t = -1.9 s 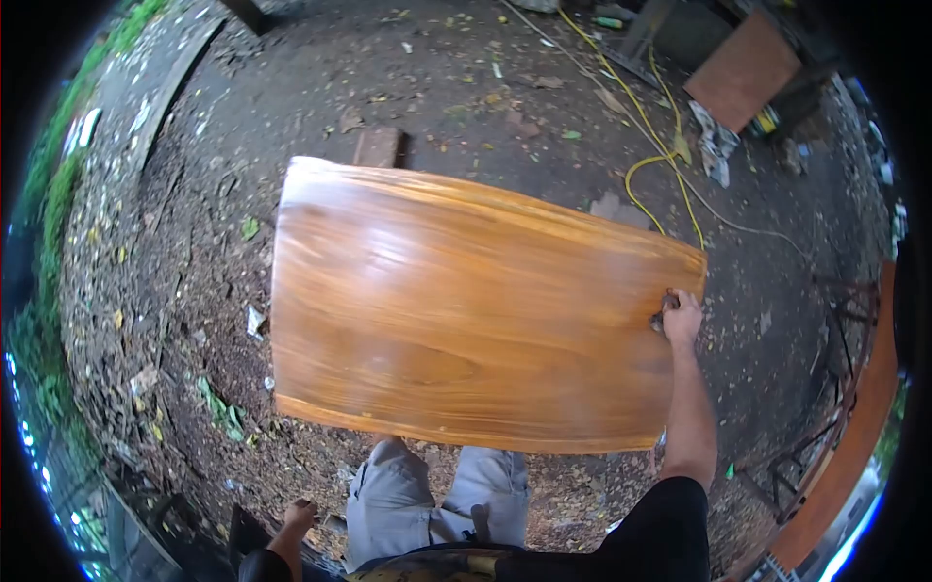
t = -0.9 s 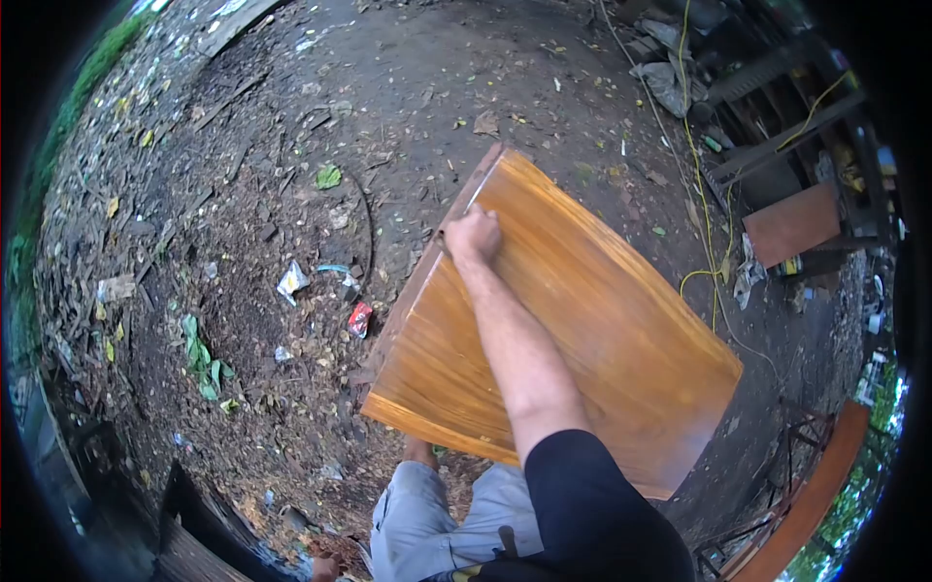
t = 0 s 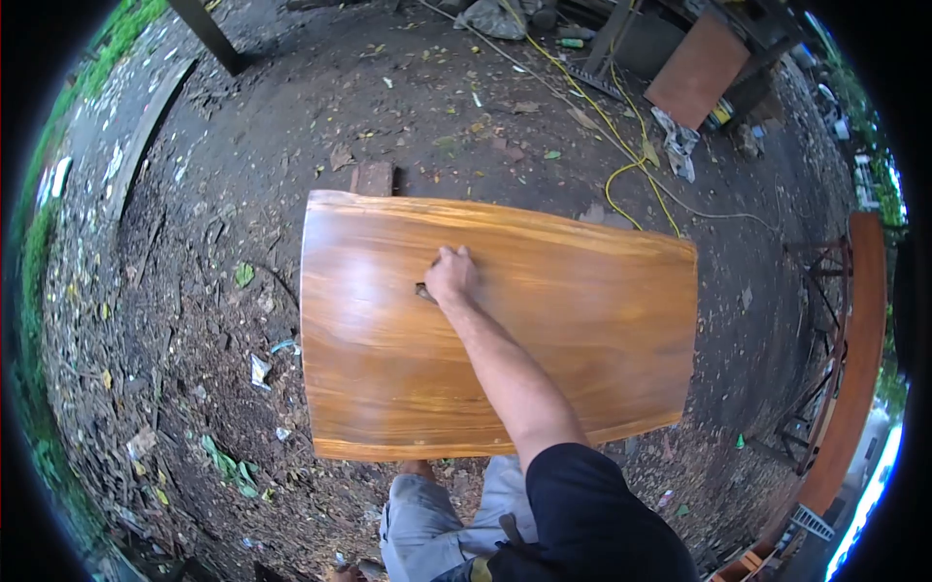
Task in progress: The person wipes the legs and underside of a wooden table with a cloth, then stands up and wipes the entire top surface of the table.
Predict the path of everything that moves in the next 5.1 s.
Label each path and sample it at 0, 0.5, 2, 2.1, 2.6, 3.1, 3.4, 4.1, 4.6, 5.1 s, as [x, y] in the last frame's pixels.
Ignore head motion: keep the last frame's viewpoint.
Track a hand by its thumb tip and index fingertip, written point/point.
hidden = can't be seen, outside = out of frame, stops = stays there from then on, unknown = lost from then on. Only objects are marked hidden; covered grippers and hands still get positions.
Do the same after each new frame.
small dark stained cloth: [427, 285] [629, 297] [638, 273] [606, 272] [364, 260] [275, 239] [346, 244] [646, 270] [709, 275] [703, 267]
left hand: [355, 556]/[356, 557] [369, 542]/[367, 542] [380, 550]/[383, 556] [380, 554]/[381, 561] [385, 572]/[388, 573] [374, 561]/[377, 561] [356, 549]/[358, 550] [361, 517]/[360, 516] [374, 510]/[371, 509] [377, 521]/[374, 518]
right hand: [440, 264]/[440, 257] [639, 286]/[637, 282] [639, 266]/[635, 255] [607, 263]/[602, 252] [356, 245]/[353, 240] [273, 232]/[272, 222] [348, 226]/[344, 220] [654, 261]/[650, 252] [717, 263]/[718, 255] [706, 264]/[703, 255]

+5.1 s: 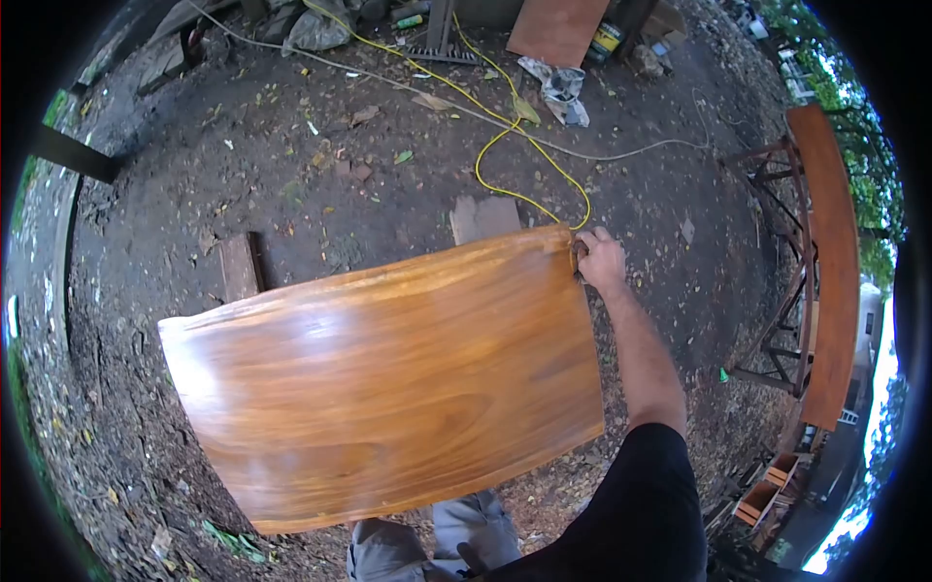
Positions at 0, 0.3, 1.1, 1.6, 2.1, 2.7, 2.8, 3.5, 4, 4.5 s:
small dark stained cloth: [580, 255] [579, 254] [579, 251] [578, 264] [575, 278] [581, 272] [572, 272] [588, 268] [573, 279] [573, 262]
right hand: [583, 251]/[578, 239] [584, 248]/[583, 236] [582, 249]/[581, 238] [583, 261]/[581, 250] [583, 272]/[580, 258] [581, 262]/[577, 253] [575, 261]/[573, 250] [586, 256]/[584, 247] [581, 262]/[575, 256] [577, 250]/[573, 243]

